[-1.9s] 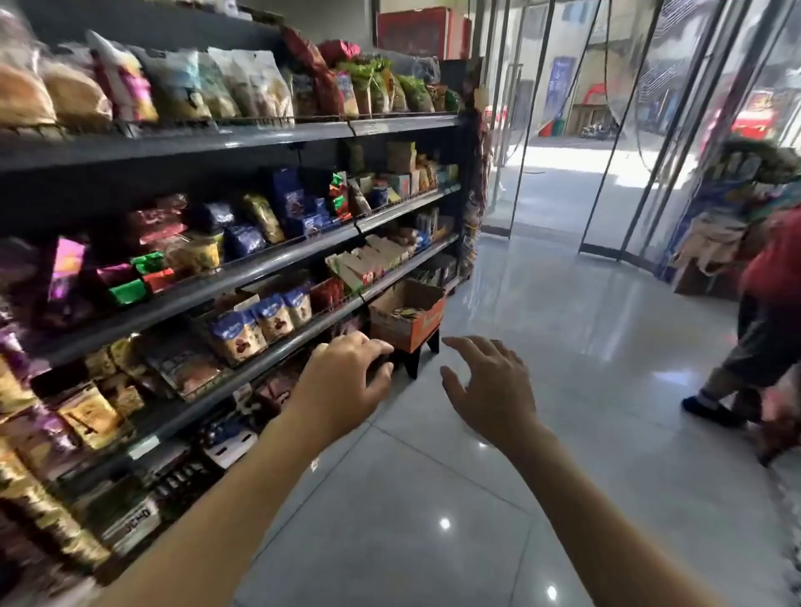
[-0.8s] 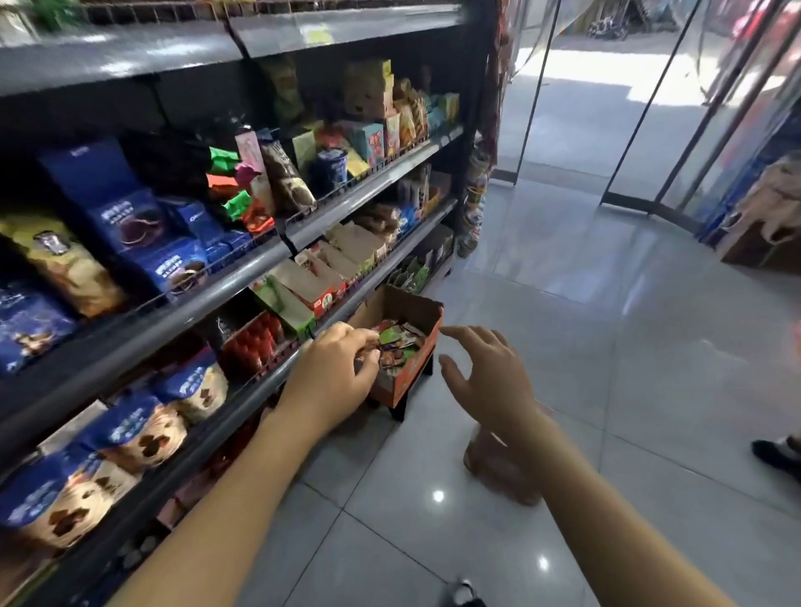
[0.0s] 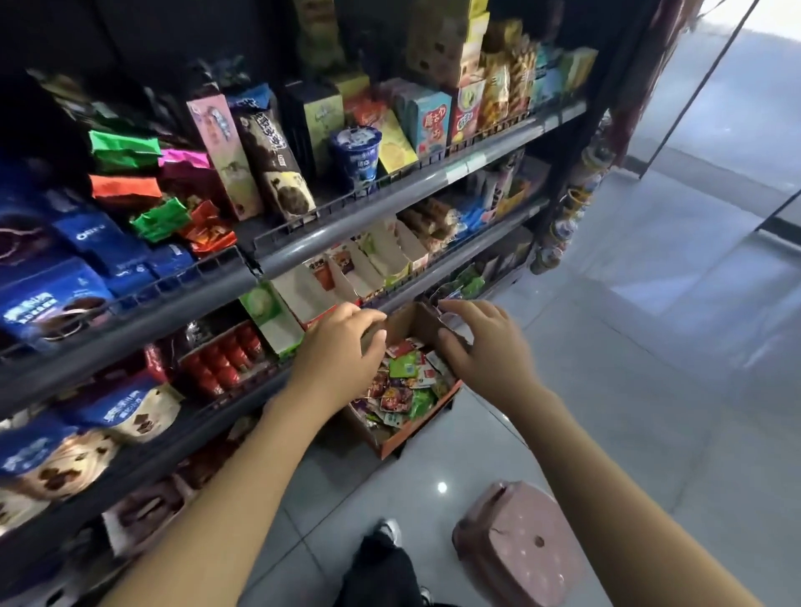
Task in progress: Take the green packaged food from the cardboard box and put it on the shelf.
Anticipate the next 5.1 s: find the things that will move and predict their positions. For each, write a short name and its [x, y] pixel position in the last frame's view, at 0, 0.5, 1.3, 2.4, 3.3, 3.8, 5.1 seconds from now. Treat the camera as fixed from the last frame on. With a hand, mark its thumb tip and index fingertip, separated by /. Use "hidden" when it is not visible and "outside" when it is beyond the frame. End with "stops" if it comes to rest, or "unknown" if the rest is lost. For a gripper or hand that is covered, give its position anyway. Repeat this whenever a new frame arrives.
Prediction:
light green konjac snack packet: [404, 364] [404, 364] [404, 364] [404, 366] [407, 363] [411, 337] [374, 236]
left hand: [381, 326]/[384, 312] [386, 247]/[389, 242] [392, 253]/[387, 250] [400, 367]/[390, 361] [401, 370]/[403, 367] [416, 342]/[419, 336] [365, 226]/[364, 230]
right hand: [441, 329]/[440, 302] [427, 248]/[423, 232] [422, 244]/[410, 234] [409, 362]/[402, 354] [414, 360]/[409, 361] [416, 332]/[403, 340] [381, 220]/[381, 215]

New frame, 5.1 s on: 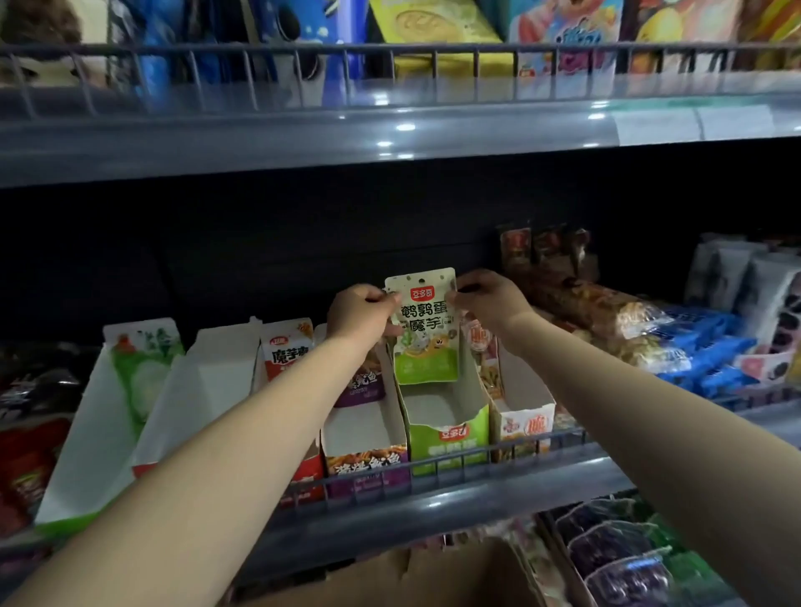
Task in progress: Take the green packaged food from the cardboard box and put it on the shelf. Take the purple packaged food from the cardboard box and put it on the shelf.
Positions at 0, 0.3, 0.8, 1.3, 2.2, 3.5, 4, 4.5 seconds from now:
light green konjac snack packet: [424, 327] [422, 339] [416, 343] [416, 342] [396, 366] stops
purple and white snack packet: outside outside outside outside outside outside [347, 579] [348, 440]
left hand: [400, 291]/[395, 299] [400, 303]/[389, 305] [399, 298]/[393, 298] [395, 296]/[378, 288] outside outside outside/[273, 599] [297, 410]/[303, 392]
right hand: [446, 294]/[450, 286] [439, 310]/[444, 308] [436, 303]/[430, 292] [433, 300]/[437, 284] outside outside [374, 552]/[381, 550] [322, 397]/[338, 398]

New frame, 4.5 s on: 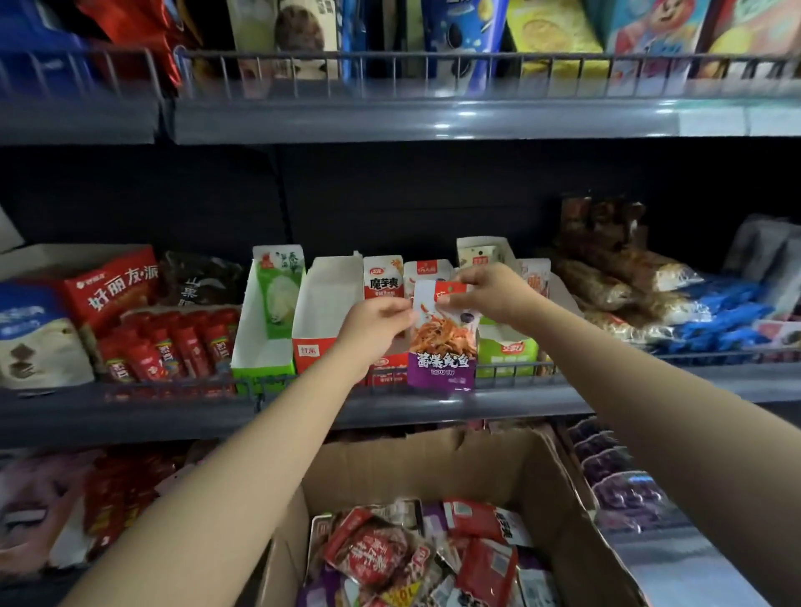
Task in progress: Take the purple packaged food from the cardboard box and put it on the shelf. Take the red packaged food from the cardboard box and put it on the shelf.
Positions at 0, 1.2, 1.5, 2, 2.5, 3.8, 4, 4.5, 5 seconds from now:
purple and white snack packet: [443, 335] [432, 295] [430, 295] [429, 297] [429, 290] stops
red vegetarian steak packet: [374, 552] [374, 552] [374, 552] [374, 552] [374, 552] [394, 545] [404, 541] [419, 472] [386, 352]
left hand: [415, 309]/[414, 300] [420, 262]/[415, 263] [420, 262]/[416, 265] [413, 258]/[405, 250] [434, 301]/[427, 287] [402, 565]/[390, 532] [398, 551]/[392, 524] [393, 473]/[389, 477] [348, 359]/[349, 360]
right hand: [435, 301]/[444, 303] [451, 262]/[447, 261] [448, 264]/[442, 264] [449, 258]/[447, 254] [444, 309]/[444, 302] [429, 578]/[434, 581] [442, 565]/[437, 560] [450, 437]/[446, 439] [407, 321]/[408, 329]

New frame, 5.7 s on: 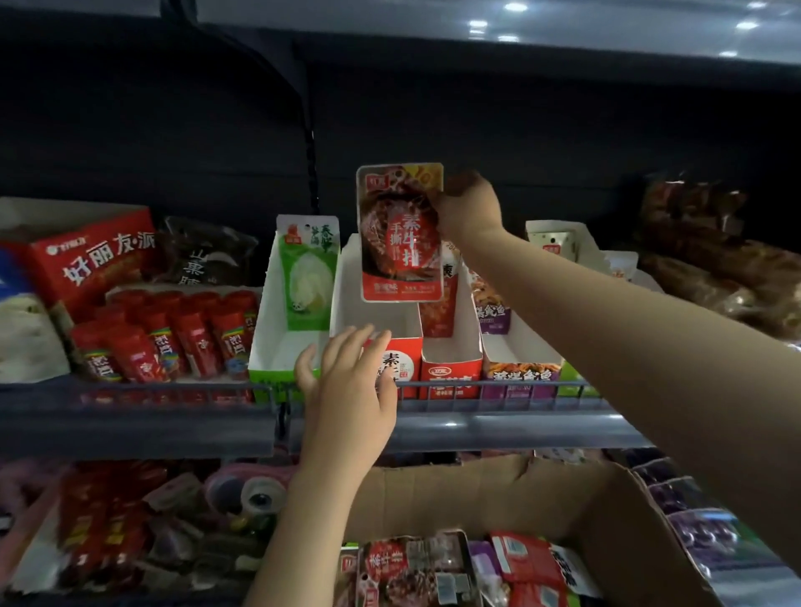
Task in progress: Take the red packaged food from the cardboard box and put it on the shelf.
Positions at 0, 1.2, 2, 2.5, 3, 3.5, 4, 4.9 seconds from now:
red vegetarian steak packet: [400, 233] [375, 280] [376, 279] [400, 294] stops
left hand: [385, 374]/[387, 336] [380, 379]/[388, 332] [384, 382]/[385, 326] [430, 445]/[433, 408] [459, 601]/[453, 574] outside outside outside/[470, 606]
right hand: [430, 183]/[435, 181] [395, 244]/[395, 240] [401, 229]/[396, 222] [474, 325]/[472, 313] [512, 588]/[510, 586] outside outside outside

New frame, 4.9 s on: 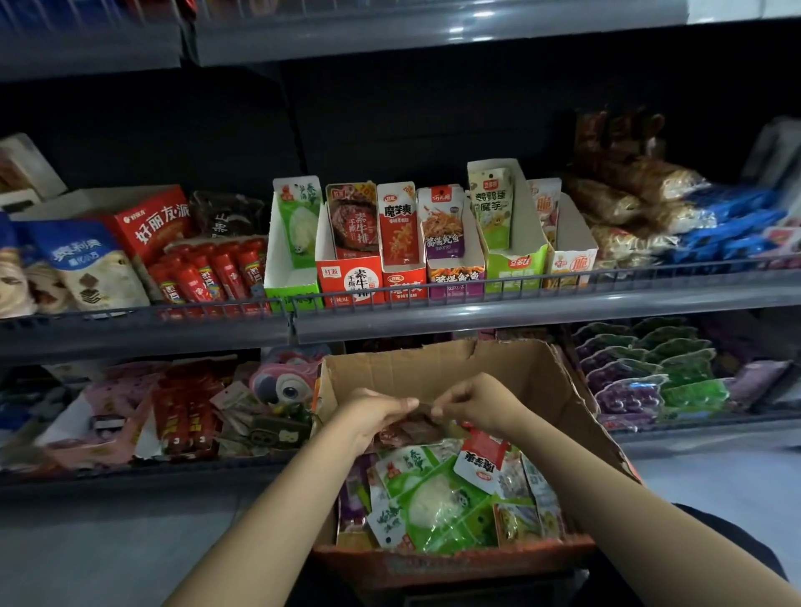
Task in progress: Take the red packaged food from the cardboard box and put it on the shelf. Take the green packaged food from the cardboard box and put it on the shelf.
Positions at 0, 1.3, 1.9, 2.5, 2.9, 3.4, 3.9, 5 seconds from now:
red vegetarian steak packet: [411, 429] [352, 175] [342, 189] [353, 224] stops
green bamboo shoot packet: [432, 498] [432, 498] [432, 498] [432, 498] [432, 498] [432, 498] [432, 498] [409, 431]
left hand: [418, 411]/[412, 410] [322, 144]/[319, 148] [314, 162]/[308, 166] [323, 190]/[322, 190] [327, 186]/[320, 182] [366, 276]/[368, 270] [402, 418]/[403, 415] [405, 388]/[402, 389]
right hand: [433, 411]/[432, 412] [371, 128]/[381, 127] [353, 146]/[358, 143] [367, 188]/[367, 186] [368, 186]/[369, 178] [400, 268]/[401, 268] [433, 415]/[432, 413] [428, 392]/[432, 403]

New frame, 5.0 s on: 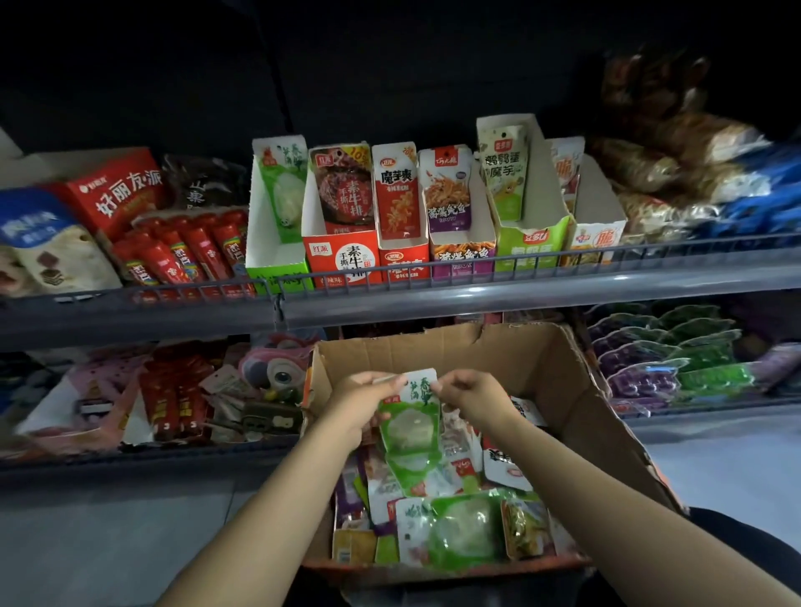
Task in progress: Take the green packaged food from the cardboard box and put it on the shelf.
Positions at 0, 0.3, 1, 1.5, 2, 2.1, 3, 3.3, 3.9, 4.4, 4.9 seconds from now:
green bamboo shoot packet: [409, 426] [393, 338] [258, 159] [257, 162] [281, 193] stops
green bamboo shoot packet: [425, 479] [425, 479] [425, 479] [425, 479] [425, 479] [425, 479] [425, 479] [425, 479] [425, 479] [427, 460] [444, 450]
left hand: [405, 379]/[402, 379] [373, 306]/[372, 309] [236, 138]/[234, 142] [231, 139]/[228, 141] [254, 164]/[252, 170] [255, 165]/[254, 169] [264, 159]/[254, 156] [300, 195]/[300, 189] [414, 411]/[416, 405] [406, 451]/[396, 432] [425, 441]/[406, 426]
right hand: [431, 383]/[435, 396] [414, 287]/[418, 298] [300, 134]/[300, 147] [284, 134]/[284, 139] [306, 154]/[309, 165] [304, 154]/[308, 163] [308, 152]/[310, 159] [330, 191]/[334, 197] [431, 404]/[435, 403] [445, 460]/[447, 443] [460, 429]/[462, 433]

